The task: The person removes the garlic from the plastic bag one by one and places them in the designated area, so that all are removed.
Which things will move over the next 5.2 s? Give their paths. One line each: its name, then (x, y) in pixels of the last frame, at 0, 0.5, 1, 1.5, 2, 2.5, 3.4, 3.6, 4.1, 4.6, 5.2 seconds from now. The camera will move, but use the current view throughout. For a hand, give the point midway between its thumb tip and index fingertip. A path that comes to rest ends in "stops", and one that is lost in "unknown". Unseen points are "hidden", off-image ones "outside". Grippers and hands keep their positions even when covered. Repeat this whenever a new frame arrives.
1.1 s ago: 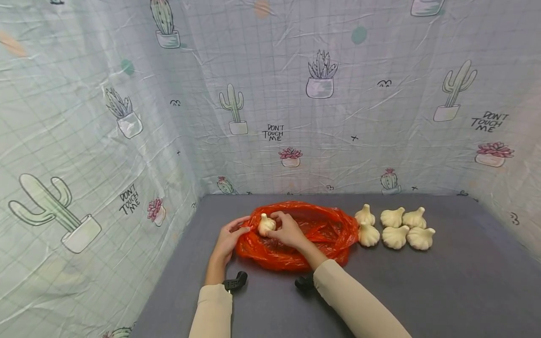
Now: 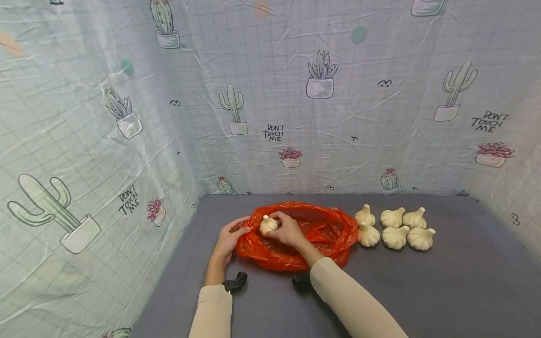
white garlic bulb: (269, 225) (273, 225) (284, 226) (300, 230) (313, 234) (331, 236) (354, 238) (359, 240) (368, 243) (371, 249) (370, 256)
right hand: (265, 227) (269, 226) (280, 227) (297, 231) (312, 234) (329, 236) (356, 237) (360, 238) (370, 241) (371, 248) (370, 255)

